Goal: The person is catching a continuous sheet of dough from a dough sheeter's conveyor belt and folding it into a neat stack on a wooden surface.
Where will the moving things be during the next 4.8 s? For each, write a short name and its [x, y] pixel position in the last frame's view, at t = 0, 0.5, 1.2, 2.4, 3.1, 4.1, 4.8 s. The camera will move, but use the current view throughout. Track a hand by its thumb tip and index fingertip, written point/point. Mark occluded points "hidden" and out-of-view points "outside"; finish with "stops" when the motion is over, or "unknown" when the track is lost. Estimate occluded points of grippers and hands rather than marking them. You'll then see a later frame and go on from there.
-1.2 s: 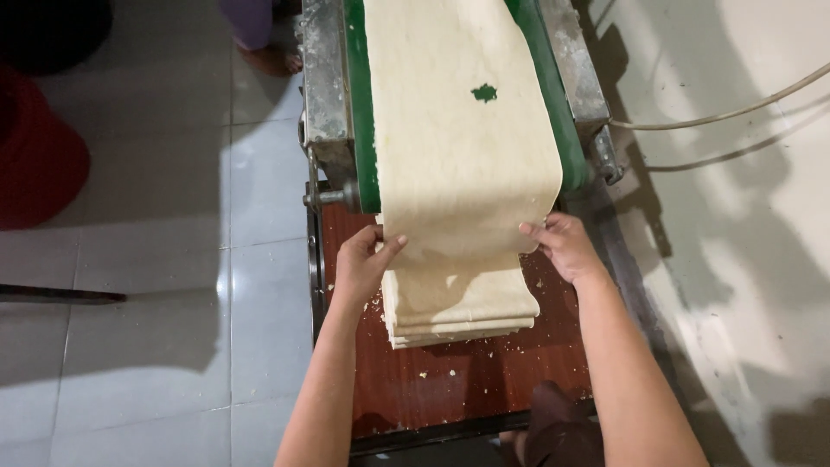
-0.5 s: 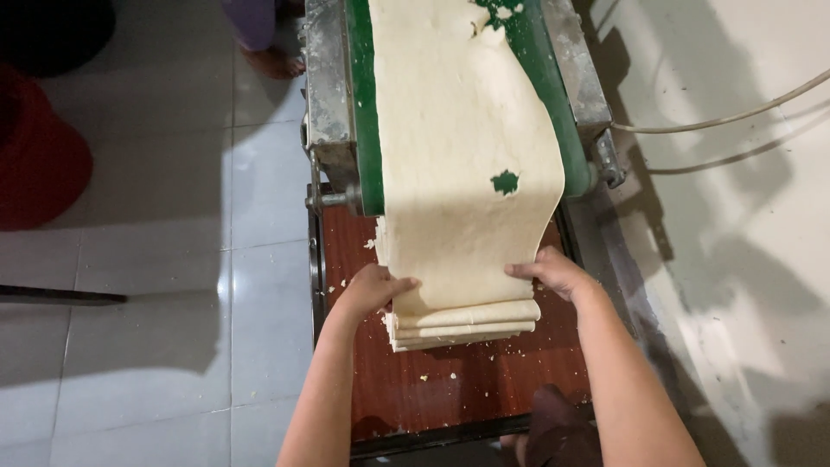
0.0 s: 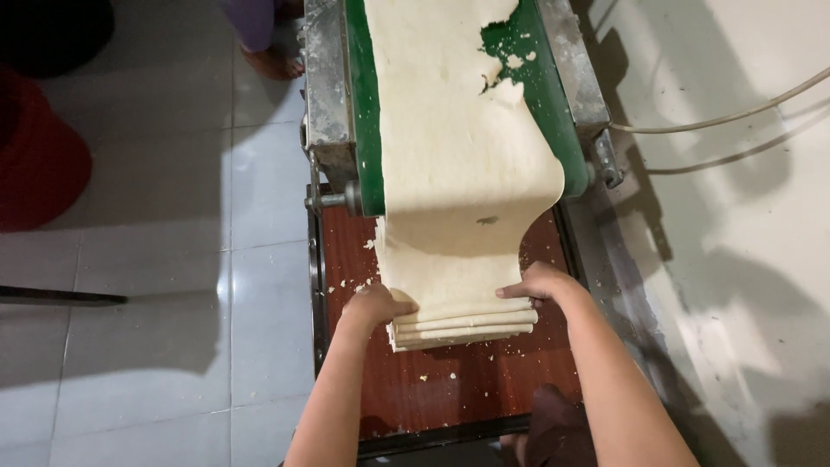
left hand: [416, 311]/[382, 308] [415, 253]/[383, 224] [416, 250]/[403, 253] [416, 255]/[377, 218] [406, 265]/[399, 271] [400, 287]/[373, 274] [413, 247]/[405, 244]
right hand: [500, 295]/[527, 301] [505, 228]/[524, 208] [493, 267]/[510, 264] [525, 216]/[537, 218] [516, 233]/[519, 227] [507, 261]/[542, 229] [493, 251]/[496, 226]

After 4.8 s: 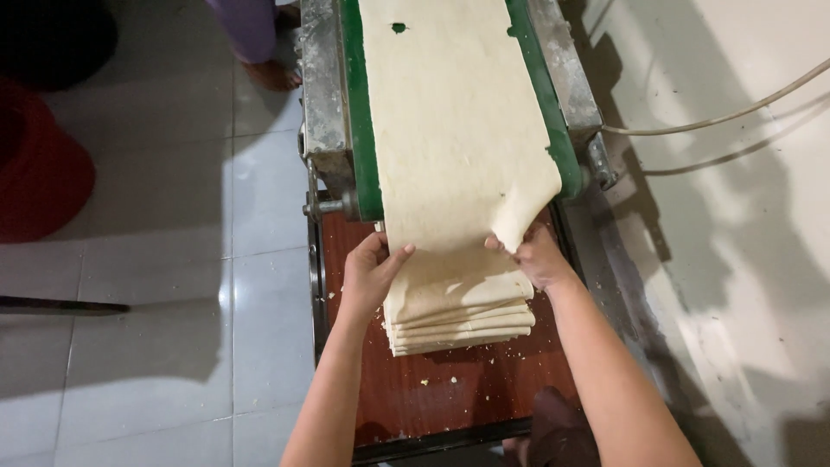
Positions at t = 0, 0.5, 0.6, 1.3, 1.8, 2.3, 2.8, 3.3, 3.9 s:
long pale dough sheet: [459, 208] [461, 208] [462, 209] [459, 210] [464, 208] [467, 209] [466, 213] [467, 203] [463, 227]
left hand: [410, 252]/[402, 249] [411, 267]/[402, 281] [412, 279]/[400, 291] [411, 318]/[389, 328] [407, 263]/[367, 234] [405, 260]/[401, 266] [411, 312]/[399, 322] [416, 260]/[380, 232] [411, 263]/[395, 277]
right hand: [489, 254]/[492, 229] [506, 244]/[506, 223] [508, 255]/[507, 236] [498, 295]/[524, 296] [507, 235]/[523, 205] [527, 242]/[533, 242] [518, 307]/[524, 300] [524, 228]/[538, 218] [523, 243]/[532, 237]

